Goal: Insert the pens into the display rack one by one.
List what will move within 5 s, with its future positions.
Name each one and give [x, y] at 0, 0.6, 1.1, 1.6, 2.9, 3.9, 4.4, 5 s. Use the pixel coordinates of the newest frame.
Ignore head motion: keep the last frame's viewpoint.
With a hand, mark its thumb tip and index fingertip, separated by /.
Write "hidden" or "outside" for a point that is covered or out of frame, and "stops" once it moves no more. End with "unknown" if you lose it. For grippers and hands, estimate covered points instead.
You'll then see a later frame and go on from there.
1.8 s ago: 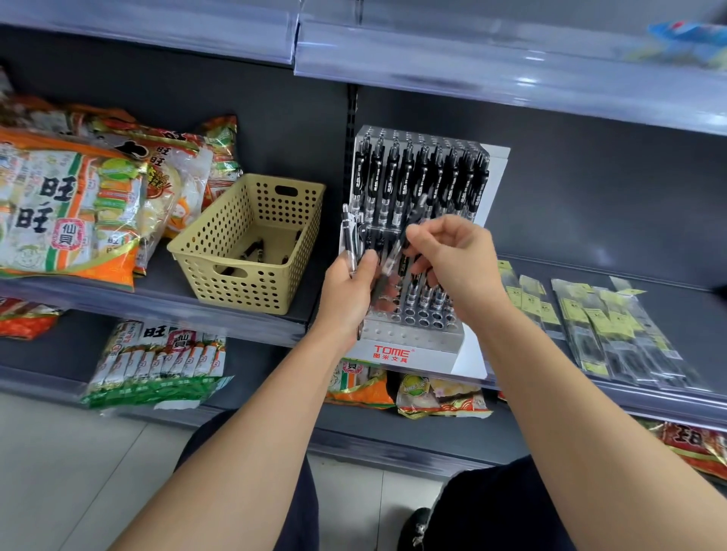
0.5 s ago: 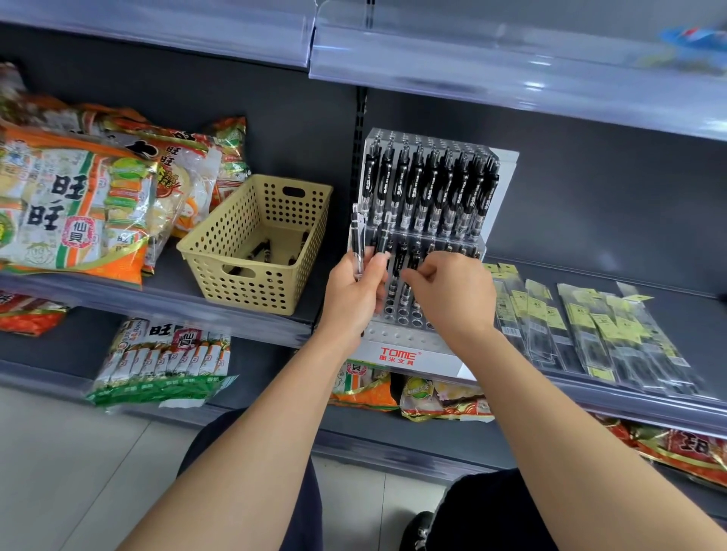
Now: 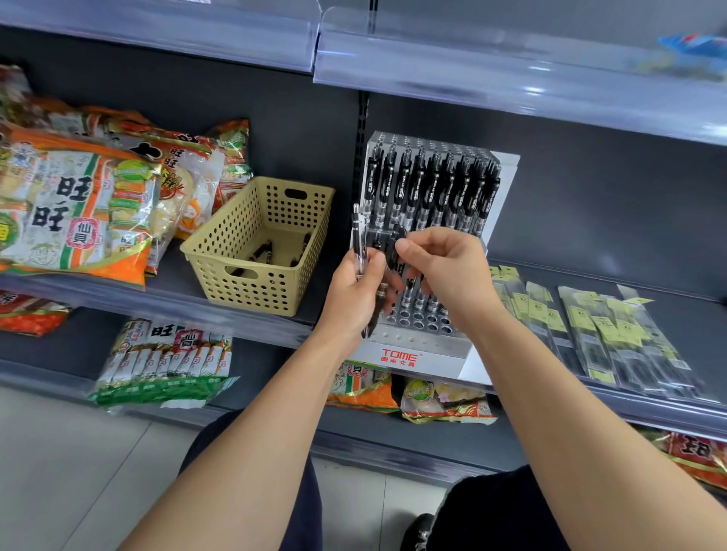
black gel pen: [387, 273] [409, 262] [400, 283] hidden hidden hidden hidden hidden
black gel pen: [359, 250] [343, 242] [359, 245] [376, 247] [384, 279] hidden hidden hidden
bunch of black pens: [260, 253] [260, 253] [260, 253] [260, 253] [260, 253] hidden hidden [268, 226]
left hand: [382, 250]/[385, 259] [354, 236]/[354, 253] [351, 244]/[359, 257] [363, 249]/[381, 269] [332, 257]/[337, 262] [256, 251]/[256, 254] [282, 262]/[272, 259] [283, 228]/[282, 230]
right hand: [398, 239]/[400, 246] [415, 227]/[417, 244] [405, 259]/[415, 286] [382, 236]/[380, 243] [388, 255]/[406, 285] [305, 257]/[300, 262] [306, 246]/[297, 240] [301, 248]/[294, 234]

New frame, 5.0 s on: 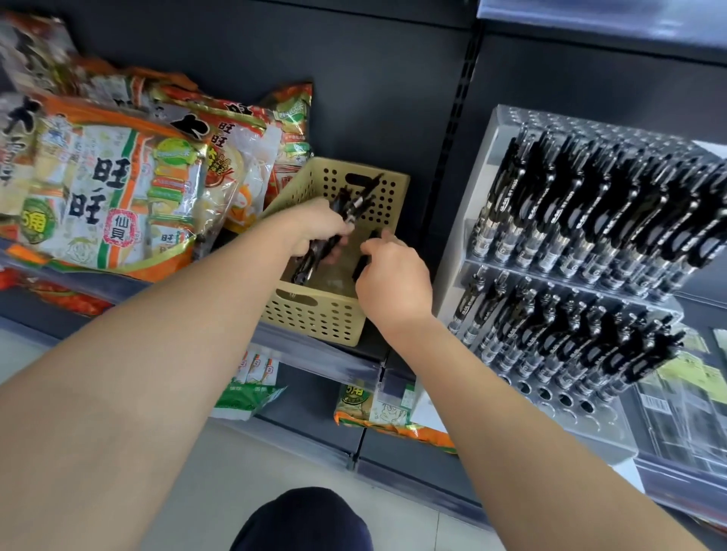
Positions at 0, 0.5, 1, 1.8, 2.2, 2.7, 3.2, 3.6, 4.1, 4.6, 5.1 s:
bunch of black pens: [332, 231] [325, 175] [355, 277] [398, 381] [418, 368] [410, 351] [409, 348] [407, 345] [413, 371] [406, 363] [404, 366]
black gel pen: hidden hidden hidden [489, 329] [510, 362] [499, 322] [485, 333] [481, 340] hidden hidden hidden
black gel pen: hidden hidden hidden hidden hidden hidden hidden hidden [456, 279] [456, 286] [474, 285]
left hand: [349, 232]/[348, 234] [360, 163]/[356, 163] [391, 234]/[401, 252] [451, 335]/[463, 333] [462, 322]/[456, 326] [433, 313]/[432, 311] [428, 309]/[433, 303] [433, 307]/[423, 300] [450, 312]/[449, 318] [432, 282]/[445, 297] [430, 290]/[434, 310]
right hand: [375, 267]/[365, 245] [385, 179]/[364, 148] [392, 304]/[369, 281] [469, 280]/[469, 281] [506, 296]/[545, 311] [503, 283]/[522, 302] [488, 290]/[519, 346] [479, 306]/[516, 360] [484, 301]/[454, 281] [466, 284]/[457, 253] [487, 261]/[508, 265]

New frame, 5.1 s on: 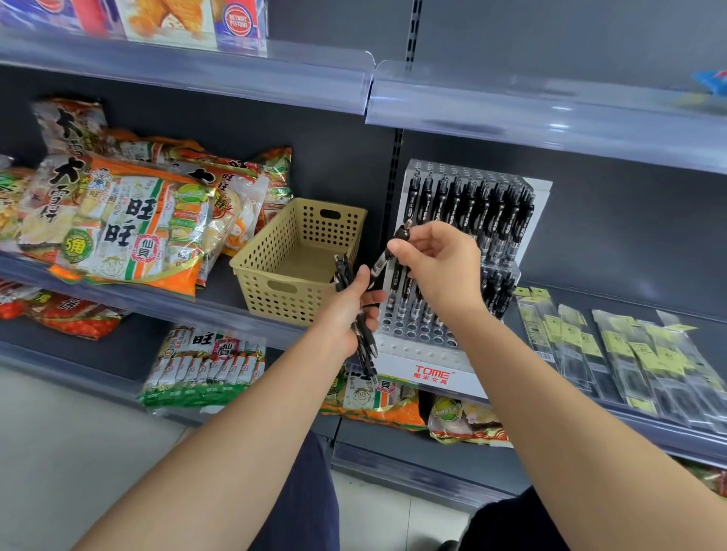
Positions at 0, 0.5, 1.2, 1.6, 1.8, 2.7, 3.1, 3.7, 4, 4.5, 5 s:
bunch of black pens: [356, 315] [351, 321] [352, 316] [356, 316] [359, 309] [372, 305] [385, 320] [430, 337] [435, 340] [443, 344] [453, 344]
black gel pen: [389, 252] [399, 280] [392, 289] hidden hidden hidden hidden hidden hidden hidden hidden
black gel pen: hidden hidden hidden hidden [366, 275] [390, 253] [460, 228] [521, 285] [517, 299] [505, 318] [499, 325]
left hand: [370, 268]/[376, 285] [369, 300]/[372, 300] [367, 299]/[366, 288] [368, 289]/[366, 287] [367, 276]/[379, 276] [373, 252]/[384, 264] [392, 269]/[394, 284] [440, 282]/[454, 294] [446, 297]/[445, 306] [458, 285]/[468, 299] [477, 292]/[485, 298]
right hand: [393, 237]/[406, 240] [405, 237]/[417, 265] [386, 266]/[408, 291] [382, 271]/[406, 297] [385, 272]/[384, 278] [401, 262]/[400, 249] [458, 211]/[471, 207] [527, 251]/[530, 263] [524, 268]/[526, 284] [509, 293]/[519, 312] [501, 292]/[520, 310]

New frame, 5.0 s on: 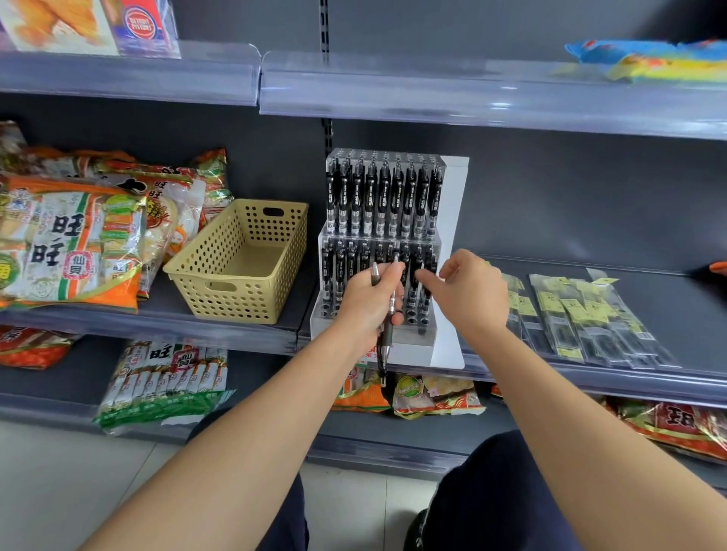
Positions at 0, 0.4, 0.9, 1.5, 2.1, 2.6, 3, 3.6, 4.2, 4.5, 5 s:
black gel pen: hidden [391, 296] [428, 272] [422, 276] [416, 293] hidden hidden hidden hidden hidden hidden
black gel pen: hidden hidden [367, 314] [374, 317] [387, 295] [373, 264] [410, 235] [405, 288] hidden hidden hidden
left hand: [399, 267]/[408, 271] [417, 275]/[419, 265] [376, 257]/[389, 271] [374, 258]/[383, 273] [369, 247]/[375, 263] [326, 268]/[340, 265] [350, 281]/[362, 276] [352, 280]/[364, 280] [348, 295]/[346, 291] [355, 332]/[330, 300] [352, 305]/[336, 278]
right hand: [422, 264]/[441, 279] [402, 257]/[417, 276] [427, 231]/[439, 250] [420, 240]/[435, 259] [410, 267]/[437, 290] [394, 251]/[406, 257] [417, 216]/[417, 221] [402, 261]/[417, 285] [402, 277]/[430, 294] [393, 337]/[429, 301] [395, 315]/[427, 283]

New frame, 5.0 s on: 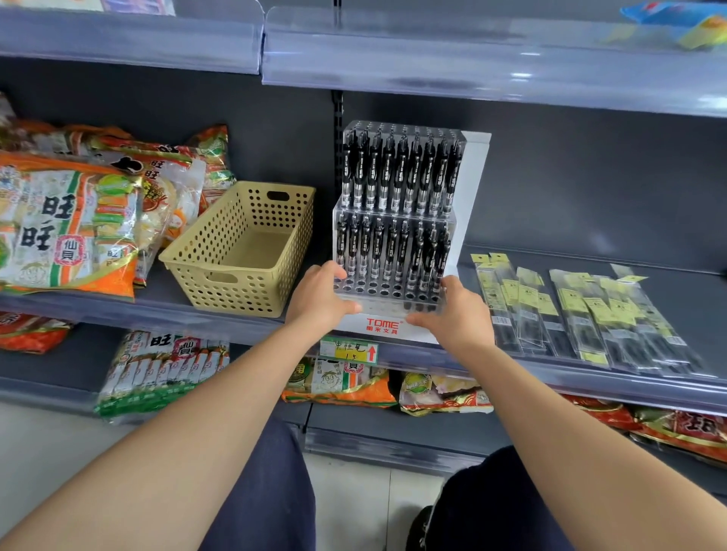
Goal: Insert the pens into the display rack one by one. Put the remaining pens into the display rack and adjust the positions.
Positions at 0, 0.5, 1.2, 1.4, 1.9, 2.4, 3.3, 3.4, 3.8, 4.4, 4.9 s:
small bunch of black pens: hidden hidden hidden hidden [280, 247] [280, 247] [263, 242] [256, 216] [250, 274] [228, 220] [233, 198]
left hand: [361, 301]/[344, 270] [360, 298]/[347, 272] [348, 288]/[340, 269] [313, 244]/[312, 243] [245, 263]/[247, 264] [218, 263]/[238, 255] [276, 251]/[283, 257] [264, 230]/[271, 234] [236, 287]/[236, 294] [253, 238]/[261, 228] [261, 220]/[272, 211]
right hand: [408, 313]/[443, 278] [410, 309]/[439, 281] [406, 284]/[449, 270] [373, 255]/[385, 245] [286, 240]/[291, 239] [284, 258]/[282, 253] [282, 257]/[282, 251] [281, 257]/[282, 250] [284, 257]/[286, 250] [281, 253]/[297, 247] [248, 188]/[257, 205]

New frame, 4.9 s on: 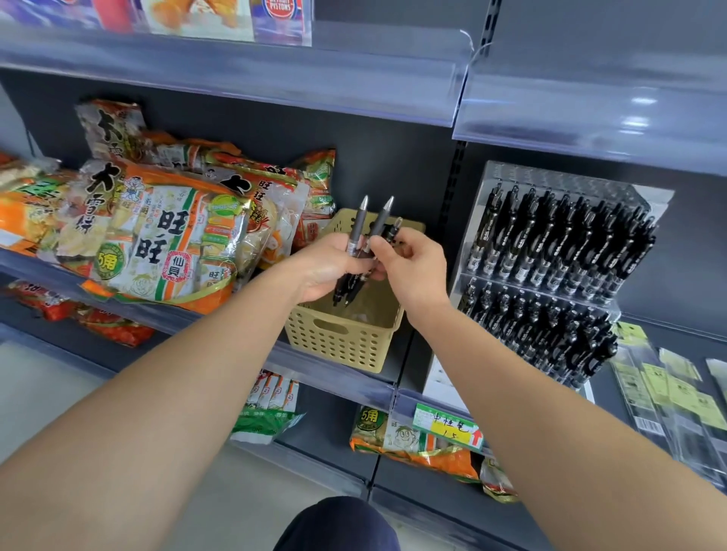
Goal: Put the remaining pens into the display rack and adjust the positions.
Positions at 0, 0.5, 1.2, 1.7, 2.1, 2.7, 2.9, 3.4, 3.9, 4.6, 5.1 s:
small bunch of black pens: [363, 252] [370, 257] [364, 254] [384, 268] [444, 305] [488, 364] [491, 370] [487, 369] [487, 364] [491, 364] [478, 360]
black gel pen: hidden hidden hidden [393, 265] [454, 298] [571, 330] [566, 337] [544, 352] [533, 358] hidden hidden
black gel pen: hidden hidden hidden hidden hidden hidden hidden hidden hidden [511, 348] [535, 339]
left hand: [375, 267]/[388, 258] [380, 278]/[393, 270] [362, 222]/[381, 235] [397, 245]/[405, 250] [450, 271]/[460, 275] [483, 323]/[489, 324] [486, 330]/[493, 330] [485, 327]/[490, 330] [487, 327]/[493, 329] [495, 341]/[506, 332] [479, 334]/[488, 328]
right hand: [370, 233]/[375, 252] [361, 236]/[373, 241] [363, 267]/[364, 252] [420, 235]/[402, 261] [480, 259]/[479, 277] [592, 295]/[592, 307] [589, 302]/[587, 316] [559, 318]/[560, 337] [546, 329]/[552, 362] [532, 302]/[534, 324] [548, 296]/[556, 325]

